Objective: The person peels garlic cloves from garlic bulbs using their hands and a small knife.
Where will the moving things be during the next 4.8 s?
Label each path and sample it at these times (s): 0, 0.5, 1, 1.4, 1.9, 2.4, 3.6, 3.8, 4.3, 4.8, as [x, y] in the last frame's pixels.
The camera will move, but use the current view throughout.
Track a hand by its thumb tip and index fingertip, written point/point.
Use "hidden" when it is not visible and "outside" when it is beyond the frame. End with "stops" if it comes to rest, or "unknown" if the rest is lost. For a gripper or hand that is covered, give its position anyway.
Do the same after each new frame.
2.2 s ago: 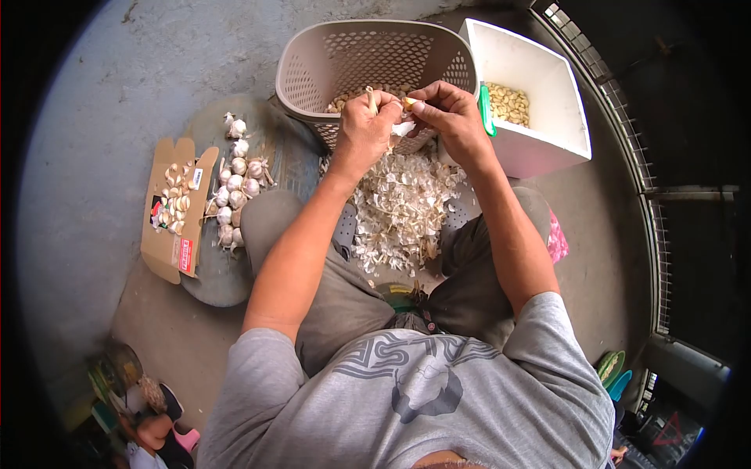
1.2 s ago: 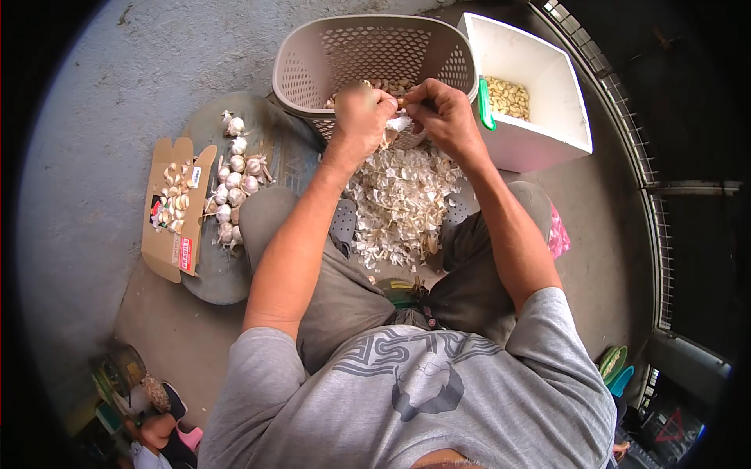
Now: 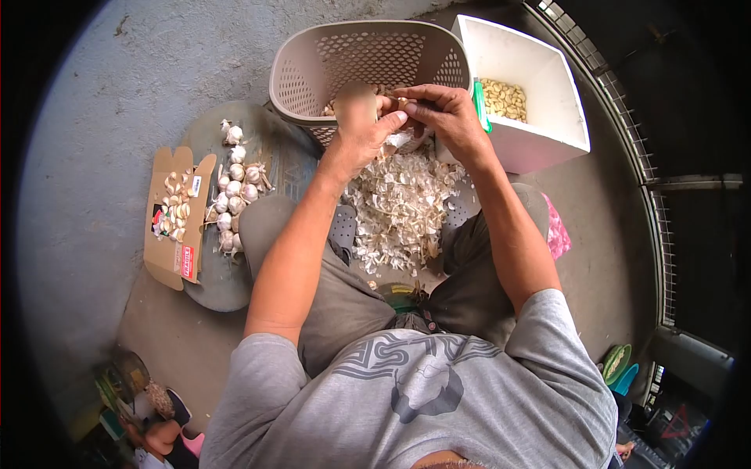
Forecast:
garlic bulb with stalk: [398, 138] [391, 140] [399, 139] [389, 131] [389, 132] [385, 121] [384, 125] stops
green utility knife: [480, 104] [480, 104] [480, 104] [479, 105] [479, 106] [443, 87] [416, 91] [416, 91] [414, 90] [408, 95]
garlic clove: [402, 103] [395, 107] [409, 100] [405, 109] [405, 98] [398, 86] [398, 92] [399, 92] [399, 92] [395, 97]
left hand: [403, 113]/[408, 110] [403, 111]/[404, 101] [410, 108]/[412, 91] [398, 103]/[392, 104] [391, 95]/[404, 96] [384, 89]/[395, 89] [386, 90]/[396, 88] [388, 91]/[397, 90] [385, 90]/[396, 93] [386, 94]/[393, 98]
right hand: [403, 103]/[397, 93] [399, 103]/[399, 107] [410, 91]/[409, 111] [449, 85]/[455, 84] [469, 106]/[478, 82] [439, 86]/[427, 74] [399, 97]/[422, 101] [399, 98]/[419, 102] [398, 98]/[421, 100] [394, 100]/[418, 108]

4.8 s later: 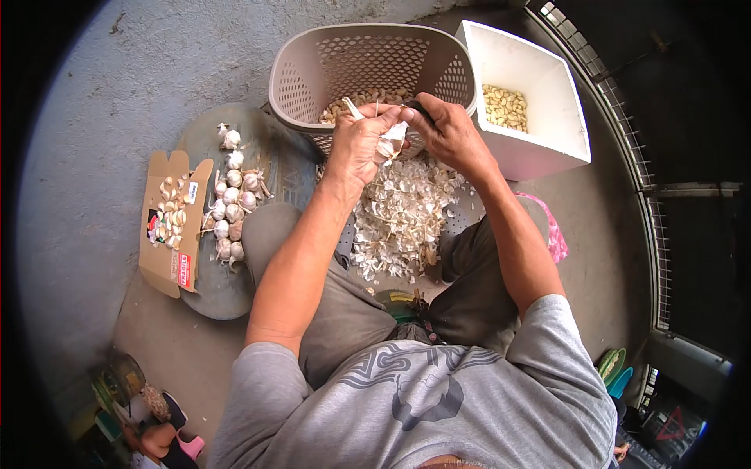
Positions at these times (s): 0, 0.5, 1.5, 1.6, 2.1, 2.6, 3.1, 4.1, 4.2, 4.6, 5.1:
garlic bulb with stalk: [391, 141] [389, 145] [386, 136] [396, 140] [397, 151] [403, 153] [397, 148] [402, 165] [401, 162] [402, 154] [400, 159]
green utility knife: [420, 110] [430, 116] [450, 128] [447, 129] [438, 115] [440, 132] [431, 134] [456, 136] [456, 136] [450, 143] [451, 137]
garlic clove: [404, 109] [399, 115] [399, 103] [411, 111] [413, 121] [415, 121] [405, 111] [427, 115] [424, 115] [416, 117] [427, 110]
left hand: [394, 106]/[401, 110] [390, 113]/[395, 113] [386, 99]/[398, 101] [399, 105]/[409, 108] [409, 119]/[414, 120] [409, 125]/[413, 130] [399, 119]/[404, 124] [427, 153]/[420, 157] [430, 132]/[419, 143] [409, 122]/[410, 133] [428, 141]/[403, 149]
right hand: [402, 113]/[426, 120] [402, 123]/[422, 125] [422, 115]/[424, 113] [415, 112]/[419, 107] [419, 116]/[428, 108] [417, 110]/[422, 115] [408, 103]/[409, 109] [436, 105]/[430, 107] [435, 108]/[429, 106] [417, 120]/[417, 122] [432, 105]/[423, 104]

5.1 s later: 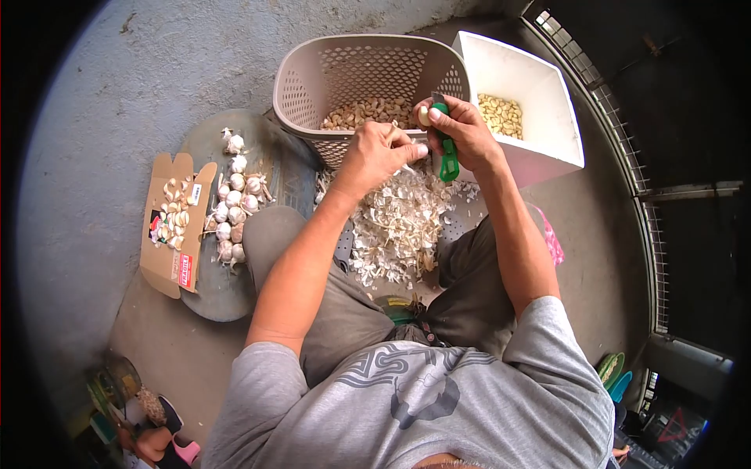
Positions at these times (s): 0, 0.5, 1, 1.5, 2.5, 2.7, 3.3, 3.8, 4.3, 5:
garlic bulb with stalk: [398, 163] [397, 155] [396, 153] [397, 150] [396, 146] [397, 146] [400, 163] [380, 151] [384, 130] [391, 130]
green utility knife: [446, 141] [438, 148] [438, 147] [439, 149] [433, 149] [431, 151] [446, 145] [411, 139] [428, 157] [433, 153]
garlic clove: [424, 116] [408, 128] [408, 132] [407, 131] [404, 125] [402, 125] [421, 119] hidden hidden hidden
left hand: [425, 146]/[401, 154] [407, 128]/[403, 134] [400, 130]/[399, 138] [401, 126]/[402, 133] [397, 120]/[399, 127] [399, 121]/[401, 128] [409, 145]/[411, 147] [381, 111]/[386, 112] [373, 101]/[383, 113] [368, 92]/[393, 109]
right hand: [428, 111]/[420, 111] [412, 129]/[408, 124] [410, 134]/[408, 126] [411, 133]/[407, 127] [408, 127]/[404, 123] [408, 124]/[402, 122] [428, 108]/[422, 108] [390, 144]/[392, 136] [397, 137]/[401, 140] [400, 123]/[405, 122]

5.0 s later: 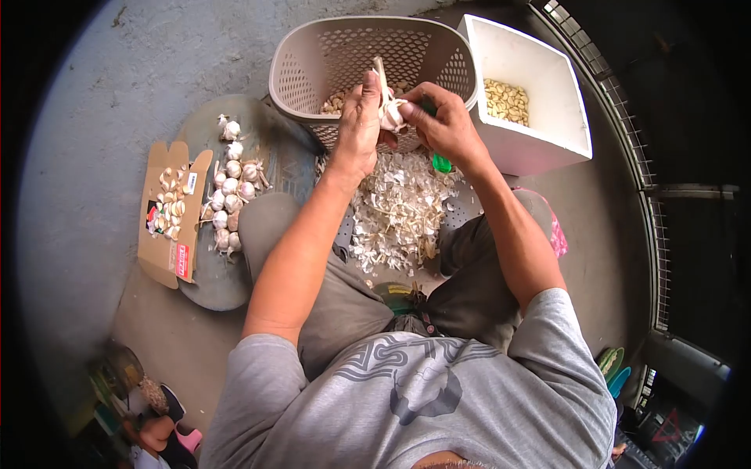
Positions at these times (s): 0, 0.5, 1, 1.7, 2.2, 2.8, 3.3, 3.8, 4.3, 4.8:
garlic bulb with stalk: [391, 114] [388, 121] [374, 112] [373, 114] [374, 118] [392, 128] [403, 127] [391, 120] [395, 140] [394, 126]
green utility knife: [435, 138] [412, 112] [419, 134] [440, 134] [442, 133] [432, 149] [455, 132] [438, 139] [445, 138] [445, 138]
garlic clove: hidden hidden hidden [407, 106] [411, 108] [412, 104] [429, 103] [411, 108] stops
left hand: [365, 74]/[393, 92] [365, 80]/[391, 112] [363, 87]/[382, 104] [361, 67]/[384, 96] [403, 103]/[407, 109] [410, 102]/[407, 101] [429, 119]/[415, 126] [407, 108]/[406, 115] [402, 117]/[403, 125] [424, 126]/[410, 139]
right hand: [400, 106]/[406, 105] [383, 107]/[400, 109] [392, 96]/[392, 104] [409, 100]/[409, 104] [404, 110]/[412, 107] [425, 94]/[421, 101] [434, 88]/[432, 90] [412, 99]/[410, 102] [416, 110]/[409, 102] [421, 99]/[422, 95]

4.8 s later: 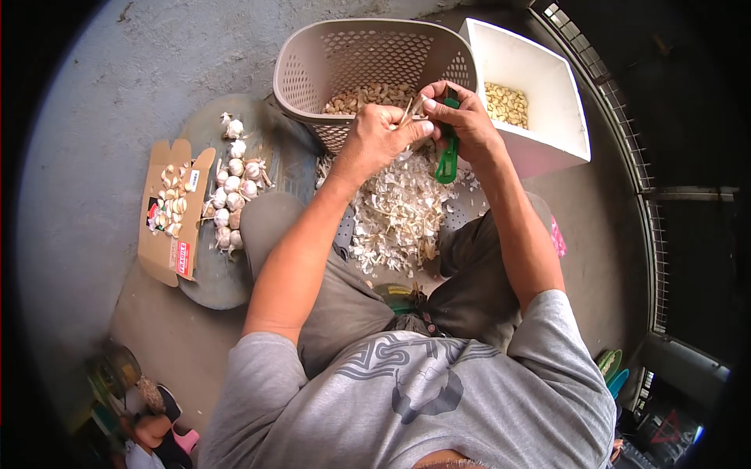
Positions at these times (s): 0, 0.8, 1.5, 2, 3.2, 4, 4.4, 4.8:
green utility knife: [448, 138] [443, 138] [444, 140] [462, 146] [450, 141] [434, 139] [442, 139] [452, 144]
garlic clove: [419, 107] [414, 108] [413, 106] [426, 129] [411, 118] [417, 104] [404, 109] [403, 103]
left hand: [428, 126]/[414, 139] [404, 113]/[411, 117] [407, 112]/[410, 120] [403, 132]/[393, 144] [409, 115]/[408, 117] [414, 106]/[412, 105] [404, 103]/[407, 101] [401, 97]/[404, 96]
right hand: [425, 100]/[426, 97] [422, 101]/[420, 98] [421, 103]/[412, 96] [435, 129]/[423, 111] [411, 117]/[416, 120] [412, 99]/[416, 101] [423, 94]/[422, 103] [414, 114]/[415, 118]

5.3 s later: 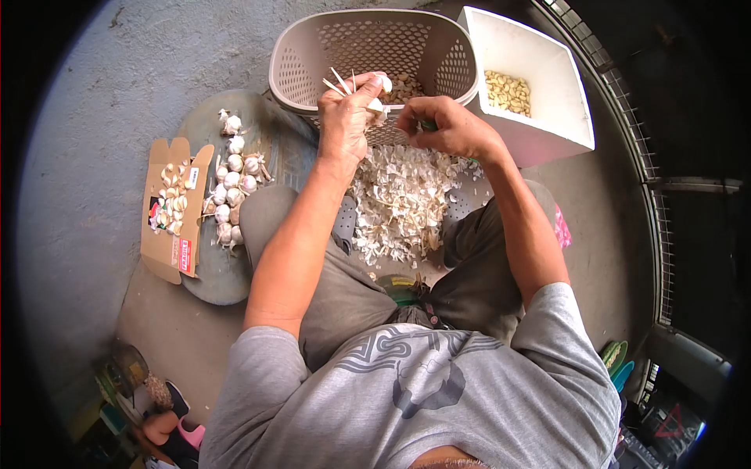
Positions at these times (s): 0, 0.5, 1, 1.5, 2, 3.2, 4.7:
garlic bulb with stalk: [375, 111] [389, 114] [389, 103] [390, 107] [381, 98] [389, 114] [390, 122]
green utility knife: [429, 124] [445, 133] [438, 151] [439, 148] [420, 139] [430, 134] [428, 137]
garlic clove: [384, 83] [413, 83] hidden hidden hidden hidden hidden
left hand: [380, 78]/[384, 76] [394, 84]/[396, 81] [387, 78]/[388, 82] [384, 68]/[395, 82] [368, 61]/[387, 81] [392, 90]/[394, 86] [399, 94]/[402, 98]
right hand: [410, 136]/[403, 127] [422, 87]/[420, 96] [385, 102]/[389, 92] [393, 86]/[401, 101] [405, 73]/[394, 84] [417, 77]/[409, 82] [412, 75]/[415, 85]

